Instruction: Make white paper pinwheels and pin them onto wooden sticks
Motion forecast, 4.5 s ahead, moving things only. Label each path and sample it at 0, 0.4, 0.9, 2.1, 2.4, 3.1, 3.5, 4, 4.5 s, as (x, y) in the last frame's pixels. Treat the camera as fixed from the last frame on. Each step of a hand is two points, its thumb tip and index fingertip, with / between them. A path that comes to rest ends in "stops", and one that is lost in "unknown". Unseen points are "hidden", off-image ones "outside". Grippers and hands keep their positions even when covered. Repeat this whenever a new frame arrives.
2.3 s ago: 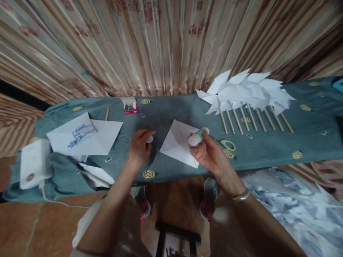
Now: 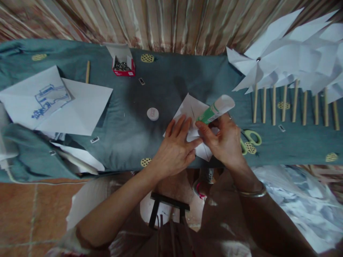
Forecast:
green and white glue tube: (215, 111) (212, 114) (215, 118) (223, 114) (221, 111) (216, 111) (213, 113) (212, 118) (218, 119)
right hand: (197, 123)/(204, 121) (195, 127)/(204, 126) (197, 131)/(204, 129) (204, 126)/(210, 124) (202, 123)/(209, 121) (198, 124)/(205, 120) (196, 126)/(203, 123) (196, 131)/(202, 128) (201, 132)/(207, 129)

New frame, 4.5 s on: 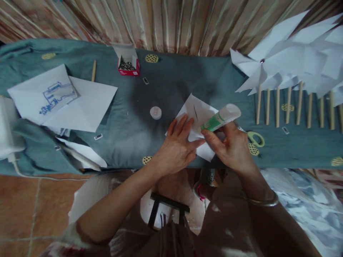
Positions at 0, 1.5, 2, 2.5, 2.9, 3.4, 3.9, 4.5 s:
green and white glue tube: (220, 119) (217, 113) (207, 120) (196, 124) (172, 120) (148, 110) stops
small white glue cap: (155, 113) (161, 114) (174, 125) (172, 129) (152, 129) (132, 119) stops
left hand: (193, 150)/(205, 142) (163, 117)/(162, 108) (179, 129)/(175, 118) (178, 138)/(173, 124) (169, 130)/(166, 118) (179, 147)/(184, 134) (195, 154)/(198, 149) (195, 151)/(200, 143)
right hand: (203, 132)/(210, 129) (222, 108)/(218, 112) (212, 118)/(207, 120) (198, 123)/(193, 124) (183, 129)/(182, 124) (216, 142)/(205, 136) (219, 148)/(205, 141) (205, 141)/(203, 142)

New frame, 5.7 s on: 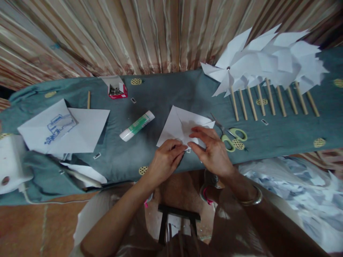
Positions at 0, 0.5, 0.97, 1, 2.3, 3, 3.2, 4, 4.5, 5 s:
white paper square for a pinwheel: (185, 131) (185, 130) (184, 129) (184, 130) (181, 131) (194, 144) (195, 143) (194, 141) stops
left hand: (183, 152)/(188, 148) (182, 153)/(188, 148) (183, 153)/(189, 149) (184, 153)/(189, 150) (183, 155)/(184, 152) (178, 164)/(181, 161) (183, 166)/(188, 157) (188, 165)/(196, 159) stops
right hand: (190, 143)/(188, 137) (191, 145)/(181, 137) (194, 143)/(184, 132) (196, 142)/(185, 129) (213, 137)/(200, 127) (202, 158)/(200, 158) (200, 153)/(199, 154) (199, 151)/(201, 154) (199, 151)/(201, 152) (200, 153)/(191, 146)

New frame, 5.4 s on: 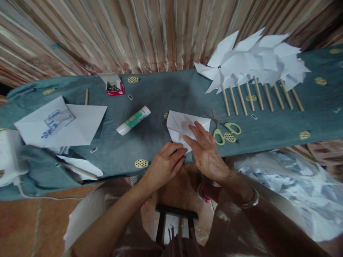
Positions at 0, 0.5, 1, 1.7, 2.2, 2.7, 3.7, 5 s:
white paper square for a pinwheel: (187, 131) (186, 131) (184, 134) (178, 129) (178, 129) (186, 135) stops
left hand: (183, 157)/(189, 152) (184, 155)/(188, 151) (174, 151)/(180, 146) (188, 154)/(187, 148) (186, 150)/(185, 149) (183, 159)/(183, 153) (184, 157)/(186, 148) (185, 158)/(189, 153)
right hand: (193, 145)/(180, 138) (190, 146)/(178, 138) (200, 131)/(195, 117) (201, 137)/(191, 126) (209, 142)/(196, 130) (200, 151)/(194, 150) (193, 144)/(193, 146) (193, 144)/(193, 145)

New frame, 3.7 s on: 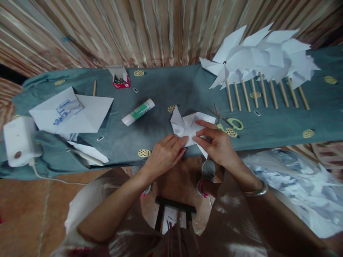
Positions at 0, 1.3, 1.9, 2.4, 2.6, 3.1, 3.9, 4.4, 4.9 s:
white paper square for a pinwheel: (190, 131) (190, 129) (190, 129) (189, 129) (190, 129) (189, 128) (183, 126) stops
left hand: (185, 149)/(187, 140) (185, 149)/(190, 145) (185, 149)/(189, 146) (185, 150)/(189, 147) (184, 150)/(188, 146) (183, 151)/(188, 146) (166, 133)/(171, 131) (169, 134)/(172, 126) (184, 150)/(183, 133)
right hand: (195, 137)/(194, 139) (194, 137)/(194, 138) (193, 139)/(185, 130) (197, 139)/(184, 132) (196, 141)/(184, 133) (192, 139)/(179, 132) (203, 128)/(200, 118) (201, 131)/(200, 123) (204, 133)/(200, 129)

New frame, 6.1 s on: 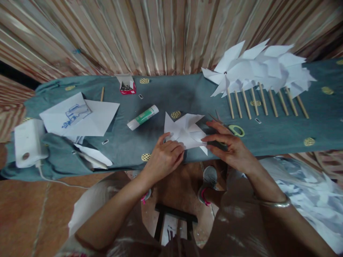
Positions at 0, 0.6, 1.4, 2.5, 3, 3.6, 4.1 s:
left hand: (184, 153)/(185, 152) (184, 152)/(188, 147) (185, 152)/(189, 149) (187, 153)/(190, 150) (162, 137)/(169, 134) (177, 133)/(177, 135) (179, 131)/(179, 133)
right hand: (208, 147)/(201, 143) (192, 140)/(189, 140) (190, 139)/(189, 140) (190, 141)/(182, 135) stops

